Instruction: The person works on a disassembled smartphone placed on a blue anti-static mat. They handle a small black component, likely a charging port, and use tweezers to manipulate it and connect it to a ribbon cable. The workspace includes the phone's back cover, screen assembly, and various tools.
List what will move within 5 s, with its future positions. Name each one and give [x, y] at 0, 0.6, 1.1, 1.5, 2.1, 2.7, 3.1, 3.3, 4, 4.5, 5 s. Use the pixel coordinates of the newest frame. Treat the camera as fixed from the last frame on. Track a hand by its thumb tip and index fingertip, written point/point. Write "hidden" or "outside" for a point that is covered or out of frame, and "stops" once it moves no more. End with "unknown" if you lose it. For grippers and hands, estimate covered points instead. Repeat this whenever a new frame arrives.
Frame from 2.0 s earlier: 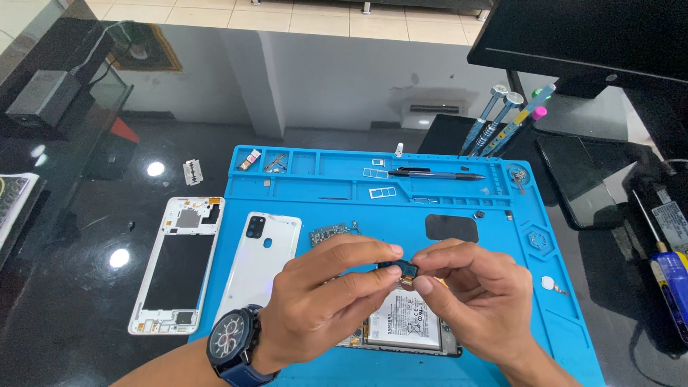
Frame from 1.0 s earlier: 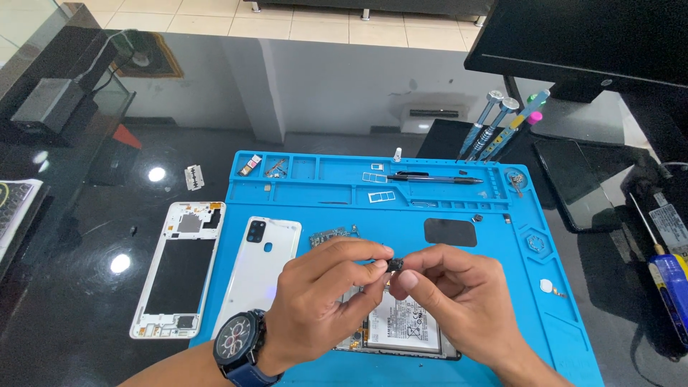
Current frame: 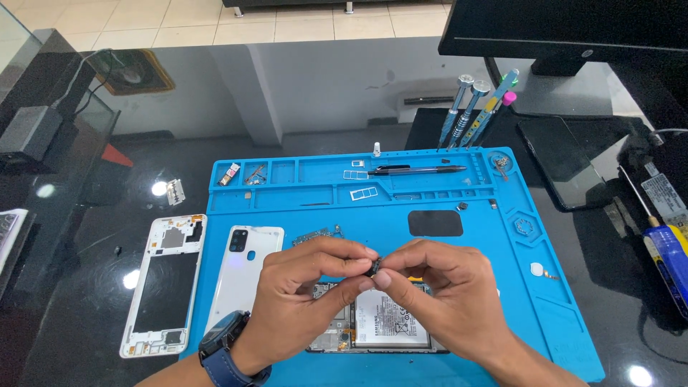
small black phone component (camera module): [374, 268] [374, 268] [373, 271] [331, 209] [347, 234] [375, 272] [374, 274] [374, 278] [389, 329] [388, 351] [391, 350]
metal tweezers with yellow patterned grip: [489, 109] [489, 109] [489, 109] [489, 109] [489, 109] [469, 95] [484, 112] [518, 110] outside outside outside
left hand: [369, 284]/[371, 264] [368, 281]/[371, 261] [365, 282]/[371, 264] [328, 224]/[331, 201] [341, 238]/[356, 226] [369, 280]/[383, 262] [369, 282]/[383, 265] [371, 288]/[382, 268] [389, 340]/[403, 321] [390, 361]/[396, 339] [390, 363]/[397, 342]
right hand: [379, 277]/[379, 274] [384, 279]/[384, 272] [379, 280]/[379, 273] [454, 202]/[457, 193] [467, 141]/[484, 125] [462, 129]/[476, 106] [468, 132]/[476, 134] [485, 126]/[492, 130] outside outside outside

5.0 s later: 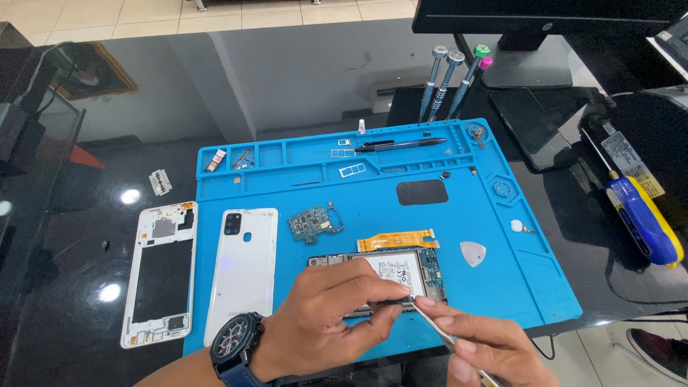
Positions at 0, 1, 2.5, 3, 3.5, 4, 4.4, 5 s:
small black phone component (camera module): [398, 302] [402, 302] [394, 316] [400, 323] [403, 324] [412, 310] [409, 305] [411, 303]
metal tweezers with yellow patterned grip: [479, 371] [498, 342] [420, 366] [420, 373] [444, 374] [480, 382] [469, 376] [466, 378]
left hand: [399, 311]/[404, 290] [402, 307]/[409, 289] [394, 316]/[405, 298] [398, 329]/[406, 312] [399, 321]/[406, 309] [403, 328]/[413, 297] [399, 319]/[404, 288] [398, 313]/[404, 296]
right hand: [453, 367]/[454, 336] [497, 351]/[473, 319] outside/[400, 332] outside/[405, 341] [433, 384]/[422, 342] [437, 363]/[451, 347] [431, 356]/[444, 341] [431, 347]/[442, 338]

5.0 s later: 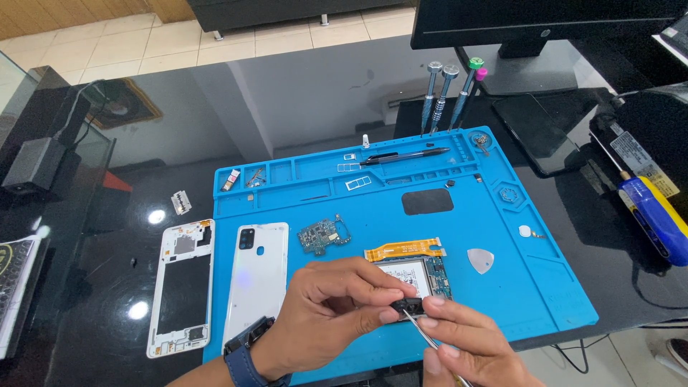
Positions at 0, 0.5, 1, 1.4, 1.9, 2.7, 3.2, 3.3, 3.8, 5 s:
small black phone component (camera module): [409, 306] [413, 300] [415, 295] [417, 299] [419, 300] [419, 308] [421, 309] [421, 309] [419, 294] [417, 300]
metal tweezers with yellow patterned grip: [457, 375] [456, 374] [452, 372] [457, 374] [462, 374] [458, 382] [455, 385] [455, 385] [471, 381] [475, 373]
left hand: [394, 315]/[398, 298] [393, 304]/[400, 292] [396, 300]/[401, 289] [396, 299]/[400, 283] [402, 300]/[407, 281] [404, 307]/[397, 301] [405, 310]/[393, 304] [405, 310]/[395, 305] [406, 308]/[401, 297] [406, 308]/[397, 295]
right hand: [433, 351]/[441, 340] [429, 345]/[432, 334] [423, 344]/[427, 329] [424, 339]/[428, 329] [435, 342]/[436, 333] [422, 354]/[429, 336] [420, 355]/[426, 333] [421, 354]/[427, 332] [440, 351]/[446, 342] [432, 332]/[434, 335]

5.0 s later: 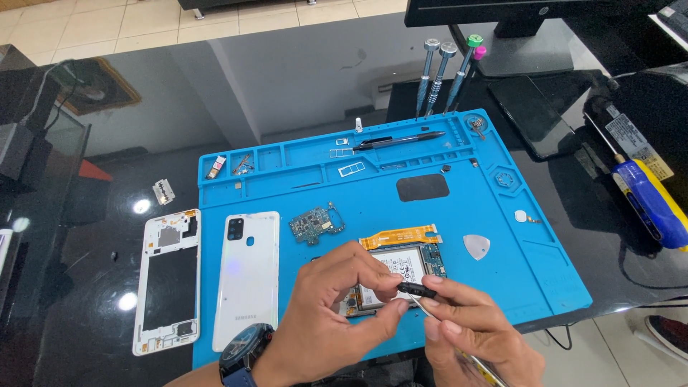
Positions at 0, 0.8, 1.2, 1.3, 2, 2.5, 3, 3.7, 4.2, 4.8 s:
small black phone component (camera module): [416, 290] [414, 293] [415, 297] [416, 298] [418, 306] [410, 299] [413, 304] stops
metal tweezers with yellow patterned grip: [476, 363] [463, 371] [460, 374] [460, 375] [487, 371] [479, 370] [482, 371] [482, 371] [500, 367] [491, 369]
left hand: [405, 299]/[396, 286] [402, 298]/[392, 292] [404, 301]/[389, 295] [404, 301]/[388, 296] [400, 319]/[403, 305] [400, 311]/[400, 278] [406, 317]/[412, 280] [412, 322]/[415, 285] [414, 318]/[420, 286] [409, 309]/[414, 281]
right hand: [431, 323]/[434, 326] [425, 333]/[426, 330] [422, 338]/[427, 338] [422, 340]/[428, 332] [445, 359]/[464, 348] [440, 358]/[460, 346] [440, 356]/[462, 345] [443, 353]/[464, 346] [457, 342]/[470, 338] [447, 348]/[462, 341]

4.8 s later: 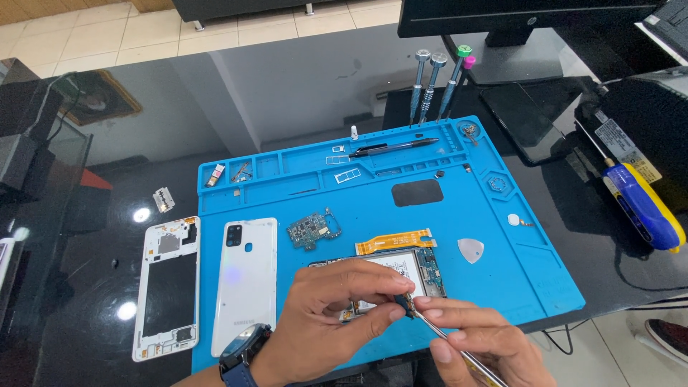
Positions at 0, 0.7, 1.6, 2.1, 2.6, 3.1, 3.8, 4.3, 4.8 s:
metal tweezers with yellow patterned grip: [480, 367] [492, 359] [459, 381] [461, 379] [449, 380] [498, 362] [513, 341] [496, 368] [472, 371]
left hand: [400, 309]/[404, 282] [400, 309]/[403, 286] [402, 315]/[400, 296] [399, 314]/[402, 308] [397, 322]/[395, 313] [400, 317]/[405, 289] [403, 315]/[403, 283] [407, 323]/[411, 283] [406, 310]/[417, 263]
right hand: [439, 348]/[452, 340] [436, 322]/[449, 327] [421, 355]/[429, 336] [415, 345]/[421, 337] [407, 345]/[416, 335] [420, 311]/[445, 332] [450, 316]/[462, 308] [450, 348]/[451, 322] [439, 352]/[452, 342]

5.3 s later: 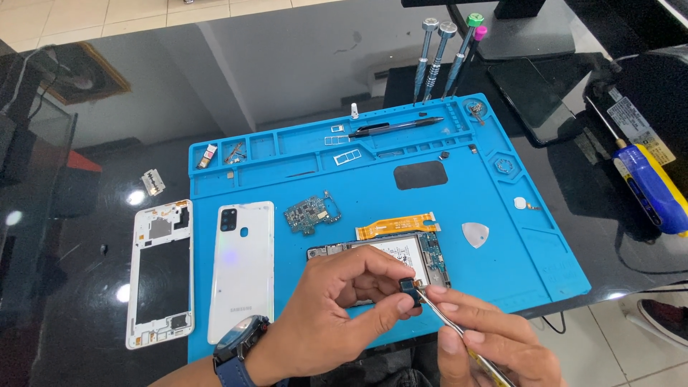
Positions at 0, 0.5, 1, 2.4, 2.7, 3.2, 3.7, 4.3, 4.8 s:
metal tweezers with yellow patterned grip: [480, 361] [497, 353] [525, 301] [503, 356] [504, 359] [507, 347] [527, 321] [517, 312] [507, 303]
left hand: [409, 303]/[412, 274] [403, 294]/[408, 273] [406, 300]/[411, 280] [405, 296]/[411, 266] [407, 297]/[412, 269] [403, 295]/[404, 278] [403, 303]/[409, 288] [402, 304]/[405, 288] [404, 307]/[412, 293]
right hand: [450, 333]/[466, 333] [443, 305]/[469, 321] [455, 283]/[473, 289] [457, 310]/[483, 334] [457, 309]/[488, 335] [444, 296]/[473, 319] [455, 297]/[479, 305] [451, 291]/[472, 297] [449, 293]/[464, 298]

